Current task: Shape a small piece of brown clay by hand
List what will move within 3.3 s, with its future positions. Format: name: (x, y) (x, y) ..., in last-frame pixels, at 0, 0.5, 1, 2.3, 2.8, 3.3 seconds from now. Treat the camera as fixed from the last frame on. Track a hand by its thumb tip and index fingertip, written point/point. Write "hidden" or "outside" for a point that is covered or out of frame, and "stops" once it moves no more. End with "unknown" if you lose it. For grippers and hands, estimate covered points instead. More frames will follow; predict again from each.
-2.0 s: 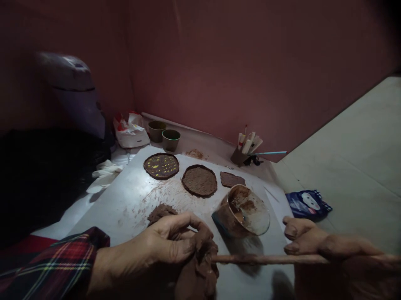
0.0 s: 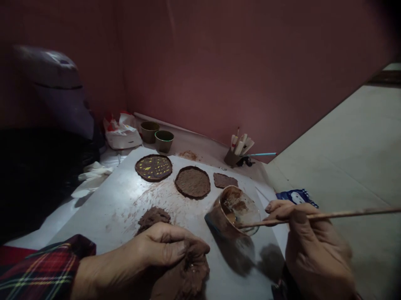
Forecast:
hand-shaped brown clay piece: (185, 275) (187, 272) (180, 279) (191, 268) stops
long wooden-handled brush: (313, 217) (315, 227) (288, 244) hidden hidden hidden
left hand: (195, 250)/(206, 247) (194, 242)/(207, 235) (193, 248)/(212, 252) (193, 240)/(201, 233) (191, 241)/(201, 232) (196, 241)/(203, 237)
right hand: (294, 211)/(283, 216) (335, 213)/(324, 221) (305, 234)/(295, 236) unknown

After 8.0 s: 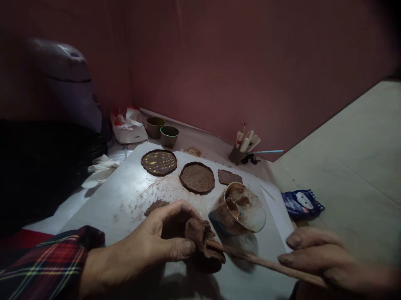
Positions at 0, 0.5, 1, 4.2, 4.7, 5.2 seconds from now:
hand-shaped brown clay piece: (204, 245) (204, 244) (204, 243) (204, 242) (203, 249) (203, 256)
long wooden-handled brush: hidden hidden (311, 230) hidden (316, 223) (298, 250)
left hand: (202, 245)/(203, 231) (202, 256)/(206, 231) (202, 252)/(205, 230) (201, 243)/(206, 242) (199, 237)/(212, 218) (200, 236)/(206, 228)

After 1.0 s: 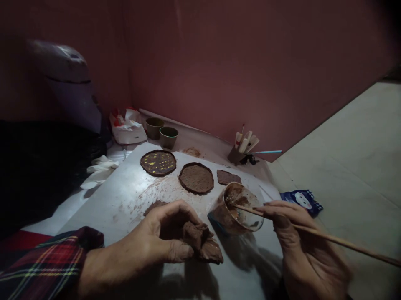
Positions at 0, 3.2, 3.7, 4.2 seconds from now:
hand-shaped brown clay piece: (202, 242) (202, 242) (202, 248) (202, 256)
long wooden-handled brush: (307, 229) hidden (311, 222) (294, 248)
left hand: (200, 252)/(204, 230) (199, 242)/(204, 241) (197, 237)/(210, 218) (198, 235)/(204, 228)

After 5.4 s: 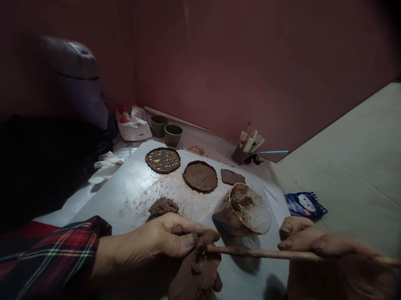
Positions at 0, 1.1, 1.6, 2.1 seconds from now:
long wooden-handled brush: (301, 255) hidden (314, 225) (318, 225)
left hand: (199, 242)/(216, 235) (204, 241)/(220, 246) (202, 240)/(219, 245) (204, 241)/(219, 242)

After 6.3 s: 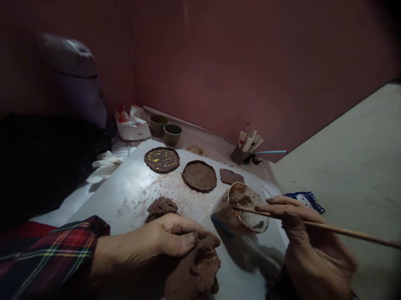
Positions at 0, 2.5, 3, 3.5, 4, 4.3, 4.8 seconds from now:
hand-shaped brown clay piece: (194, 270) (203, 257) (203, 251) (204, 255) (204, 256) (203, 277) outside
long wooden-handled brush: (311, 224) hidden hidden (290, 270) outside hidden (345, 257)
left hand: (202, 241)/(219, 241) (202, 234)/(214, 224) (202, 233)/(212, 219) (206, 232)/(210, 225) (205, 258)/(212, 231) (201, 289)/(210, 242) outside/(199, 258)

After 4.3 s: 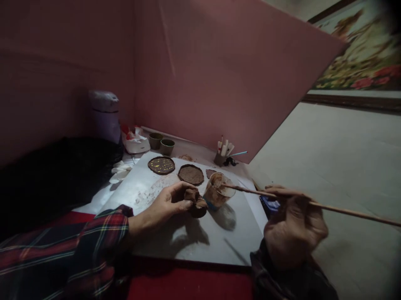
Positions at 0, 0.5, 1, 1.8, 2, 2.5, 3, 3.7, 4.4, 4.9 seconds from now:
hand-shaped brown clay piece: (196, 203) (194, 212) (186, 216) (194, 214) (195, 217) (195, 218) (194, 214) (191, 224) (190, 219) (192, 218)
long wooden-handled brush: (301, 201) (260, 191) (256, 188) stops
left hand: (195, 203)/(199, 191) (193, 208)/(193, 196) (190, 212)/(188, 202) (195, 214)/(200, 199) (194, 219)/(203, 203) (200, 219)/(202, 214) (193, 207)/(198, 199) (196, 218)/(198, 214) (195, 218)/(198, 215) (193, 211)/(196, 200)
right hand: (294, 195)/(277, 194) (251, 194)/(243, 186) (247, 217)/(234, 226) (201, 215)/(199, 213) (204, 218)/(200, 214) (201, 219)/(197, 219) (204, 212)/(201, 211) (197, 223)/(190, 222) (192, 227)/(193, 216) (198, 218)/(198, 216)

